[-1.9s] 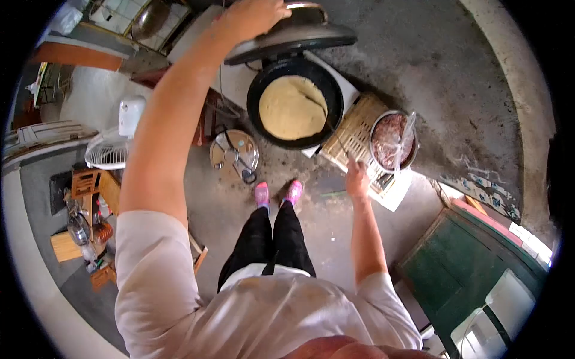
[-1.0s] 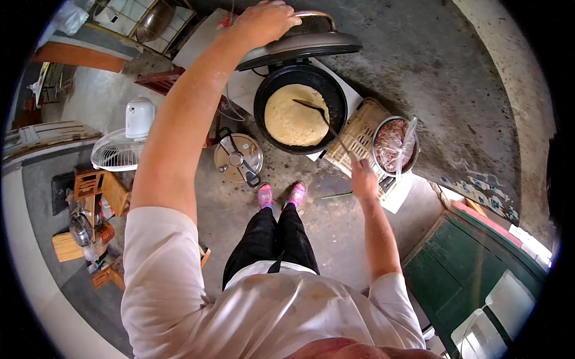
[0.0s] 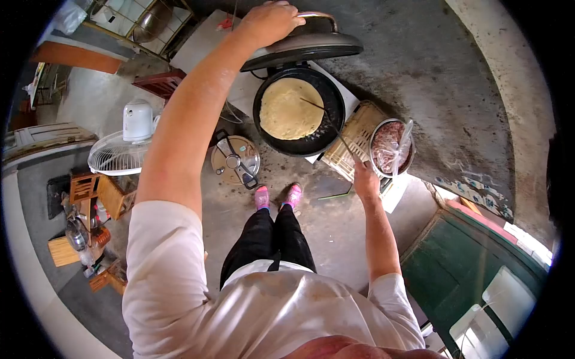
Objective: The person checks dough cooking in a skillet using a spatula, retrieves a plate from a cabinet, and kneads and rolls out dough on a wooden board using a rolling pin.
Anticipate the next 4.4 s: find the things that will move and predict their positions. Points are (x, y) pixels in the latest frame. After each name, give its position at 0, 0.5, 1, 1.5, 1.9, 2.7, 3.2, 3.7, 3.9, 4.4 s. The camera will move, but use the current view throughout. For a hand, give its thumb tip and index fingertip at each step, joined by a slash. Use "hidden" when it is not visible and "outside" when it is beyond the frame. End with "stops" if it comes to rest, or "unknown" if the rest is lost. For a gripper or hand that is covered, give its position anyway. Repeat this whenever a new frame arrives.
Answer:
metal spatula with black blade: (336, 131) (322, 149) (335, 149) (312, 143) (333, 150) (327, 144) (317, 158) (319, 152) (318, 155) (318, 168)
gray electric skillet lid: (301, 47) (300, 44) (301, 41) (300, 42) (300, 45) (303, 50) (305, 53) (309, 57) (316, 69) (309, 109)
round flatbread: (291, 109) (296, 114) (301, 113) (299, 110) (302, 116) (304, 115) (308, 115) (308, 115) (308, 115) hidden
left hand: (298, 23)/(289, 20) (297, 18)/(286, 14) (294, 10)/(283, 8) (294, 12)/(283, 9) (297, 14)/(286, 12) (297, 20)/(287, 14) (300, 26)/(288, 19) (303, 32)/(289, 25) (305, 56)/(295, 47) (308, 155)/(305, 148)
right hand: (357, 169)/(355, 155) (346, 189)/(344, 173) (355, 191)/(357, 177) (338, 182)/(336, 171) (353, 187)/(353, 175) (344, 187)/(344, 174) (332, 197)/(329, 198) (330, 186)/(329, 189) (329, 189)/(327, 195) (327, 192)/(323, 197)

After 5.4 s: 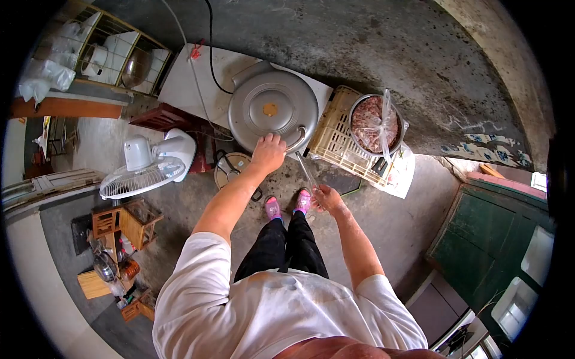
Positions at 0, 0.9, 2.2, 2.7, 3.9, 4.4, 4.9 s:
metal spatula with black blade: (301, 162) (303, 157) (296, 146) (293, 147) (374, 301) outside outside
gray electric skillet lid: (272, 111) (274, 106) (237, 90) (236, 91) (297, 143) (303, 178) hidden
left hand: (284, 155)/(280, 146) (268, 133)/(262, 126) (243, 75)/(237, 71) (244, 76)/(239, 70) (285, 150)/(283, 143) (318, 240)/(318, 228) (381, 249)/(381, 245)
right hand: (314, 189)/(312, 192) (314, 185)/(313, 178) (316, 190)/(314, 171) (310, 196)/(310, 176) (337, 351)/(337, 340) outside outside

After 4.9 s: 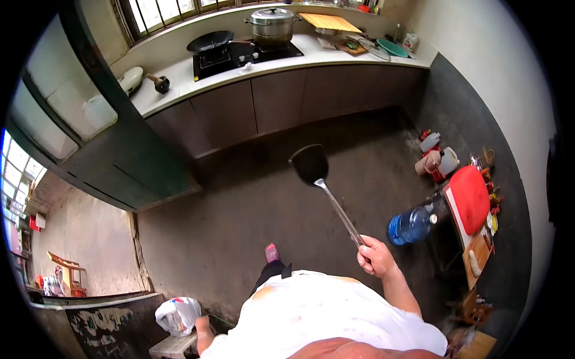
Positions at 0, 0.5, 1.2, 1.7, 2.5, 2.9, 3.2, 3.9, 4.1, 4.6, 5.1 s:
metal spatula with black blade: (330, 196) (332, 104) (230, 26) (213, 31) (212, 44) (213, 44) (215, 38) (267, 25) (305, 41) (387, 80) (406, 83)
left hand: (207, 317)/(206, 318) (250, 146)/(248, 144) (213, 157)/(213, 161) (199, 153)/(200, 155) (194, 148)/(195, 150) (193, 145)/(194, 147) (195, 135)/(197, 137) (232, 117)/(231, 120) (257, 102)/(257, 105) (333, 74)/(335, 77) (340, 75)/(340, 75)
right hand: (361, 250)/(352, 241) (354, 141)/(348, 138) (249, 37)/(245, 39) (225, 39)/(223, 40) (219, 50)/(218, 51) (219, 52)/(219, 53) (221, 47)/(220, 48) (271, 42)/(268, 43) (307, 56)/(305, 57) (376, 89)/(377, 92) (404, 88)/(404, 91)

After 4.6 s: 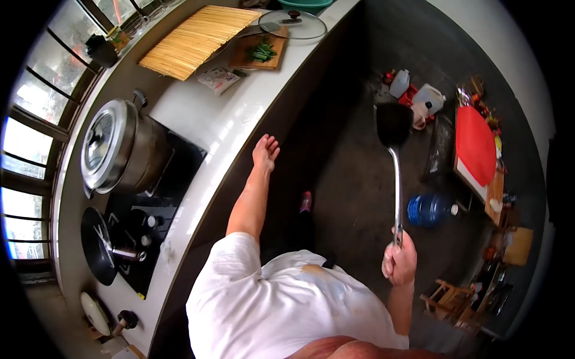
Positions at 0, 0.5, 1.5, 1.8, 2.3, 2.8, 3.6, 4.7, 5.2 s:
metal spatula with black blade: (397, 171) (397, 96) (366, 95) (357, 103) (389, 108) (403, 120) (409, 130) (390, 117) (398, 125)
dark cabinet door: (261, 162) (260, 150) (269, 191) stops
dark cabinet door: (305, 90) (305, 90) (305, 90) (301, 81) (332, 77) (347, 69) stops
left hand: (264, 139)/(267, 136) (268, 114)/(266, 112) (306, 161)/(296, 158) (285, 114)/(271, 113) (346, 113)/(344, 107) (335, 113)/(334, 110) (275, 98)/(274, 98) (240, 154)/(243, 154) (273, 104)/(270, 107)
right hand: (395, 246)/(392, 229) (415, 140)/(409, 135) (398, 116)/(391, 115) (383, 126)/(377, 123) (395, 134)/(394, 128) (406, 143)/(406, 138) (410, 153)/(412, 150) (395, 139)/(395, 135) (398, 150)/(400, 146)

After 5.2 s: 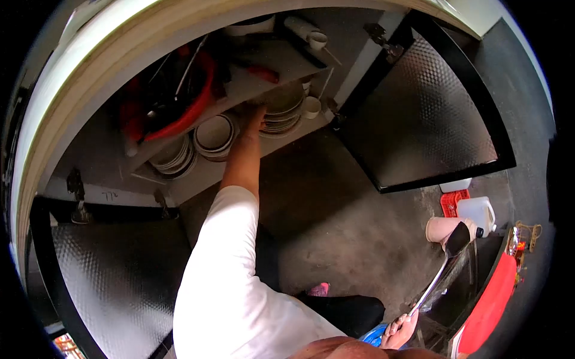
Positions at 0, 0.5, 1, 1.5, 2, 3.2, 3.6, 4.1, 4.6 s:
metal spatula with black blade: (439, 272) (435, 274) (433, 277) (452, 261) (549, 166) (535, 163) (531, 165) (532, 152) hidden
green floral plate: (282, 97) (278, 97) (281, 97) (297, 124) hidden hidden hidden hidden hidden
left hand: (261, 103)/(257, 106) (255, 100)/(253, 105) (252, 102)/(250, 106) (260, 143)/(262, 149) (435, 227)/(423, 224) unknown
right hand: (409, 317)/(416, 306) (405, 318)/(411, 308) (401, 320)/(407, 311) (425, 308)/(428, 296) (528, 202)/(523, 203) (528, 216)/(524, 216) (526, 207)/(523, 208) (529, 197)/(525, 196) unknown

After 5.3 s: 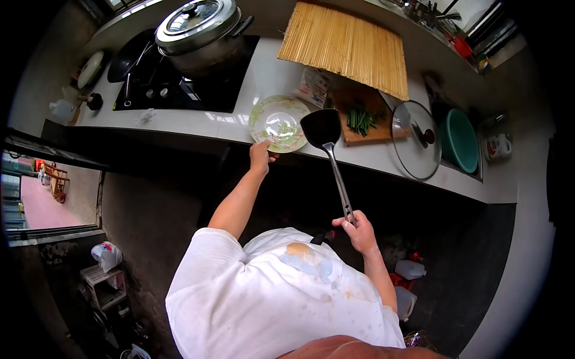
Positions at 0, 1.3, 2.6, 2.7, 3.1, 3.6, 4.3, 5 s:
metal spatula with black blade: (332, 160) (300, 146) hidden hidden hidden hidden hidden hidden
left hand: (268, 140)/(273, 142) (293, 199)/(290, 199) outside outside (290, 358)/(291, 358) outside outside outside
right hand: (344, 223)/(347, 223) (349, 272)/(353, 264) outside outside outside outside outside outside

